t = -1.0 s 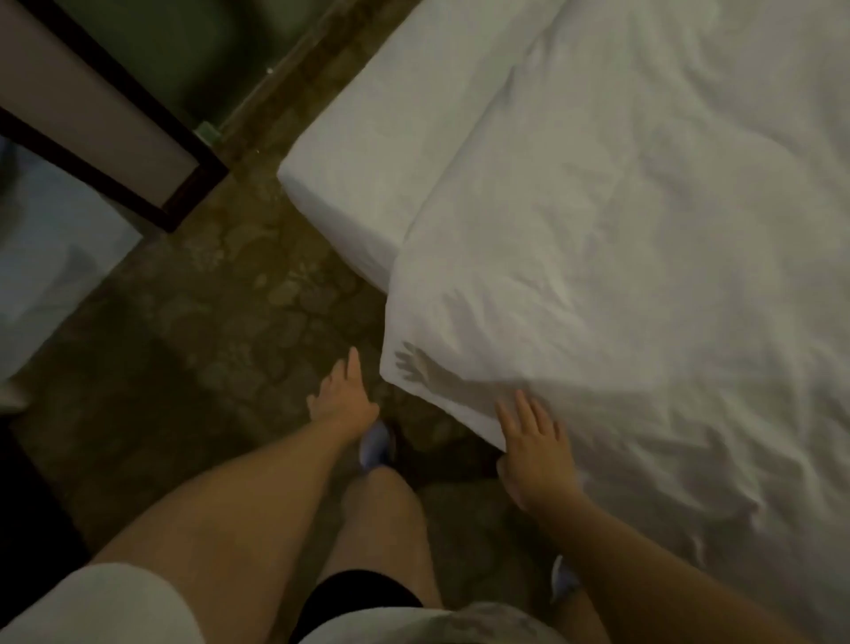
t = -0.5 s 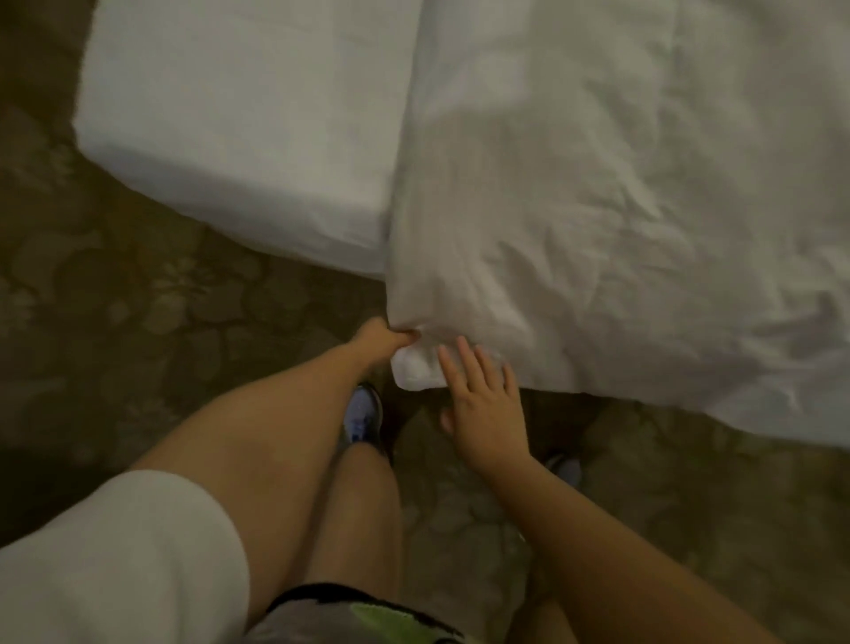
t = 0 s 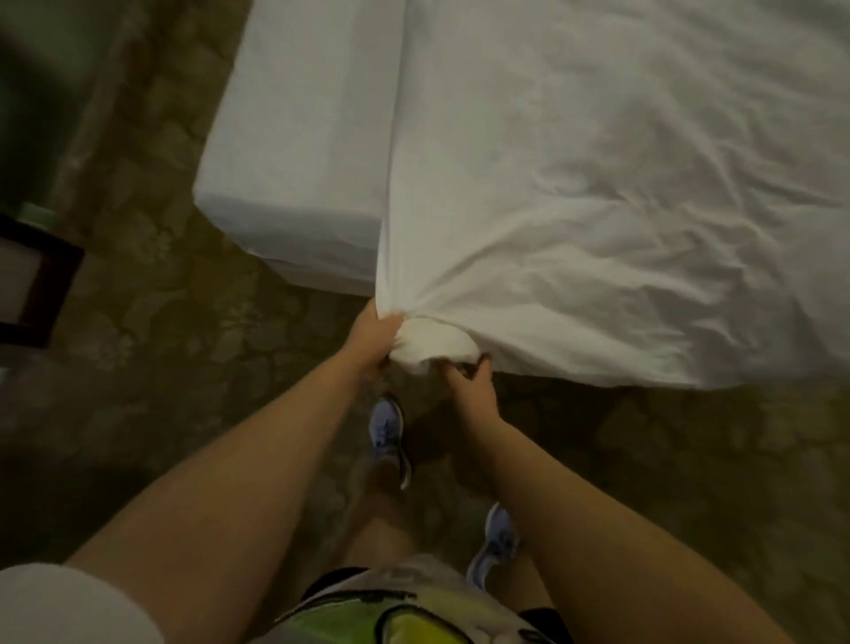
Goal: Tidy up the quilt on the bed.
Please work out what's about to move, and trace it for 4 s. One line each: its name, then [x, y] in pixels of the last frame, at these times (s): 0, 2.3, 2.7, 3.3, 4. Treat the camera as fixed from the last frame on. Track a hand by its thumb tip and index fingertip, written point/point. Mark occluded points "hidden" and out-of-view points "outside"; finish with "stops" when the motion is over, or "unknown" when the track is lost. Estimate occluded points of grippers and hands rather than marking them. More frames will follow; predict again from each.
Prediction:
white quilt: [598, 159] [559, 279] [581, 278] outside outside
left hand: [406, 317]/[397, 298] [287, 553]/[299, 525] [302, 568]/[311, 534] [432, 28]/outside [633, 32]/[607, 4]
right hand: [437, 356]/[484, 353] [442, 519]/[446, 518] [484, 513]/[463, 498] [654, 28]/[703, 24] [618, 69]/[654, 23]

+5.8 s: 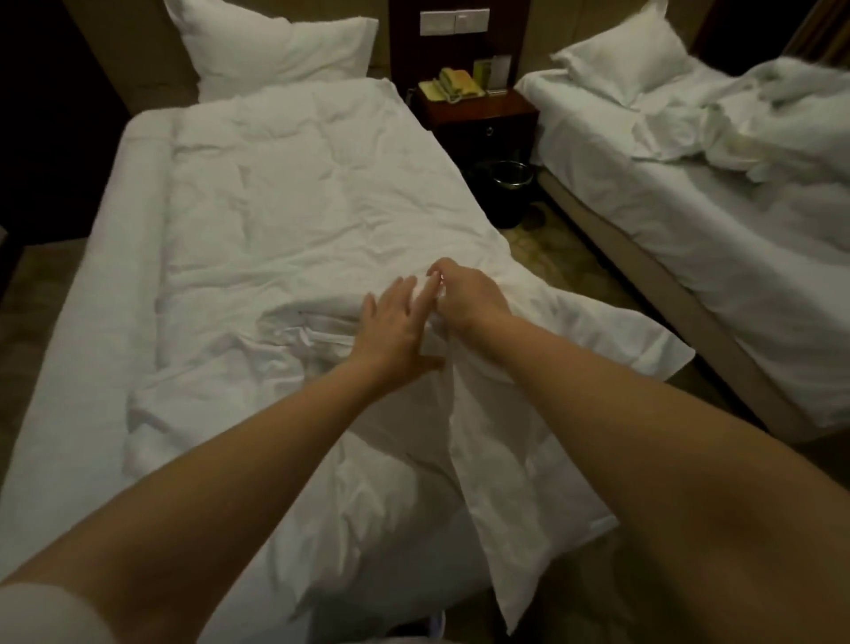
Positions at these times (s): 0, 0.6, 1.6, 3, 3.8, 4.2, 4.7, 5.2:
white quilt: [339, 272] [354, 287] [529, 254] [604, 228] outside [802, 121] [629, 182] [552, 194]
left hand: [438, 350]/[430, 270] [431, 325]/[419, 315] [646, 304]/[634, 261] [761, 238]/[744, 248] outside outside [725, 128]/[741, 143] [657, 153]/[668, 162]
right hand: [429, 294]/[432, 272] [519, 411]/[524, 355] [632, 212]/[638, 217] [742, 250]/[739, 266] outside outside [746, 94]/[787, 108] [664, 158]/[640, 163]

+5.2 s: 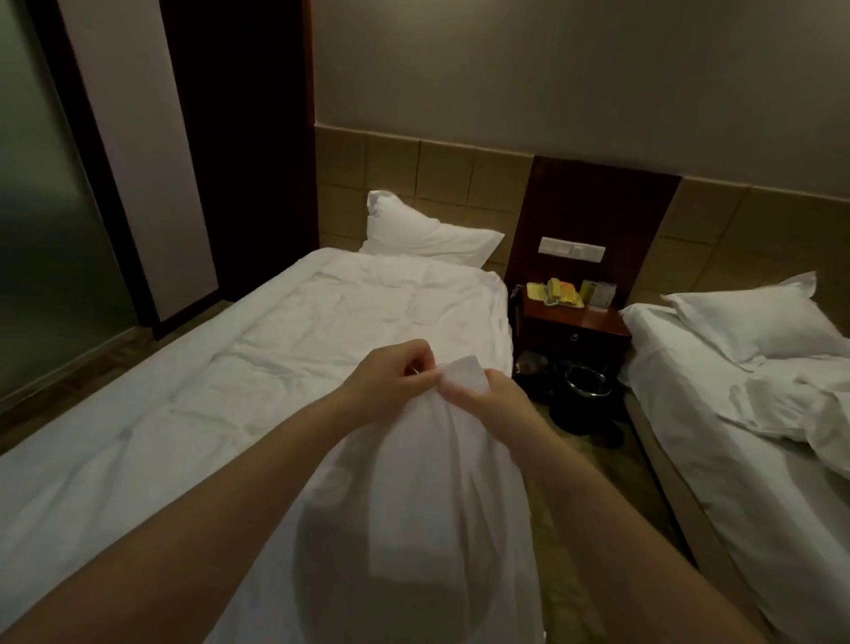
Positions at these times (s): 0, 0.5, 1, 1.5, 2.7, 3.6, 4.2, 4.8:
white quilt: [325, 365] [388, 394] [469, 421] [505, 424] [488, 362] [491, 313] [453, 353] [466, 300]
left hand: [438, 371]/[430, 380] [477, 413]/[470, 422] [473, 476]/[467, 440] [527, 493]/[523, 475] [496, 398]/[491, 417] [418, 412]/[377, 406] [426, 439]/[408, 445] [414, 318]/[417, 308]
right hand: [434, 377]/[452, 379] [519, 406]/[518, 408] [588, 429]/[584, 440] [607, 496]/[607, 489] [565, 389]/[571, 399] [508, 353]/[529, 345] [534, 392]/[542, 394] [491, 318]/[498, 315]

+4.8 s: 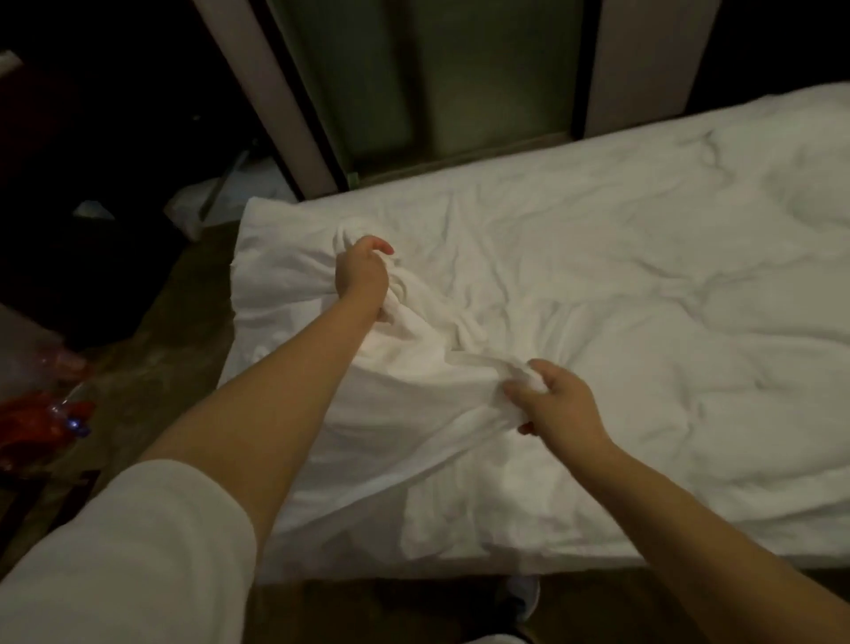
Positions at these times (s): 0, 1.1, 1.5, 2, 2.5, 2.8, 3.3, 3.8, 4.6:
white quilt: [531, 312] outside [788, 251] [796, 216] outside outside outside outside outside
left hand: [361, 262]/[394, 253] outside [808, 319]/[805, 315] outside outside outside outside outside outside
right hand: [508, 381]/[511, 390] outside outside [785, 264]/[777, 278] outside outside outside outside outside

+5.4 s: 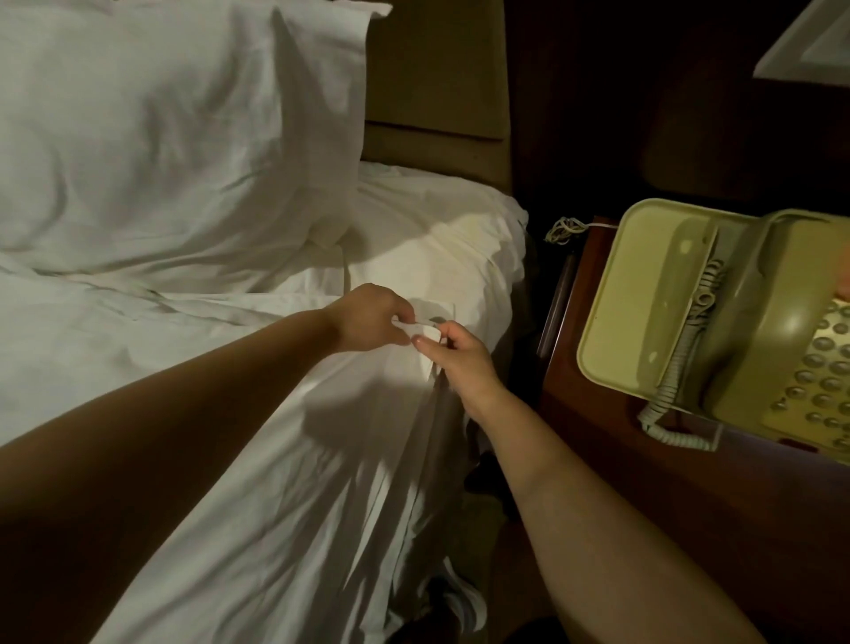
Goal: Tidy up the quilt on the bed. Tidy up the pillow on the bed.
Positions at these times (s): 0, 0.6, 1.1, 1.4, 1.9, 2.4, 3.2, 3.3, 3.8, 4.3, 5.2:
white quilt: [93, 365] [171, 358] [146, 389] [11, 508] outside outside outside outside outside outside outside
left hand: [410, 331]/[409, 324] [421, 307]/[421, 297] [410, 309]/[413, 311] [344, 384]/[326, 345] outside outside outside outside outside outside/[92, 640] outside
right hand: [416, 336]/[421, 339] [437, 314]/[439, 320] [406, 322]/[424, 323] [380, 341]/[391, 343] unknown

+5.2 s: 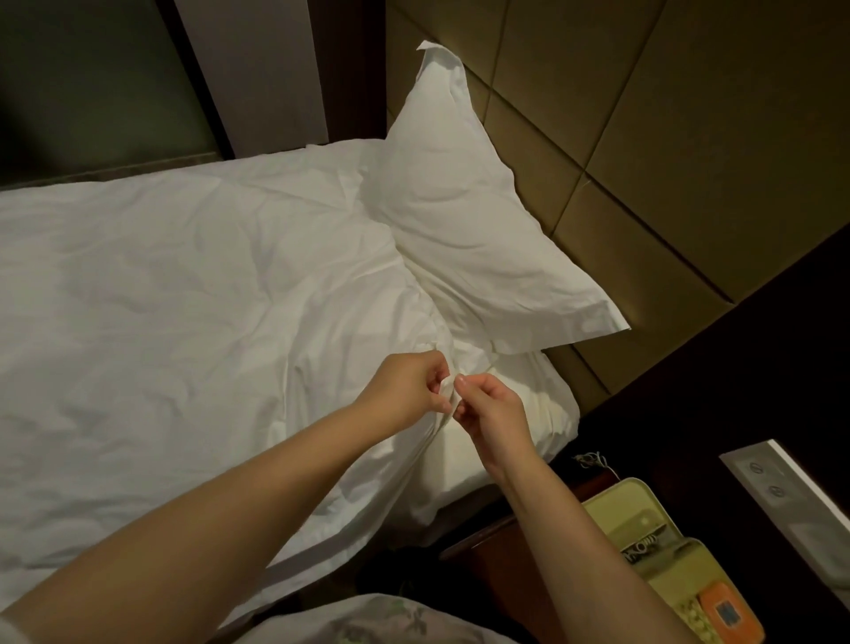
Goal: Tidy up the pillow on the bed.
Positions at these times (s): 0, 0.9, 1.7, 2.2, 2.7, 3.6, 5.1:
white quilt: [173, 345] [205, 321] outside [211, 336] [207, 354] [103, 395] [9, 574]
left hand: [452, 402]/[444, 384] [469, 406]/[463, 413] outside [410, 414]/[414, 400] [368, 505]/[367, 488] outside outside
right hand: [455, 380]/[455, 388] [469, 350]/[473, 384] outside [538, 363]/[552, 359] [560, 427]/[566, 414] outside outside

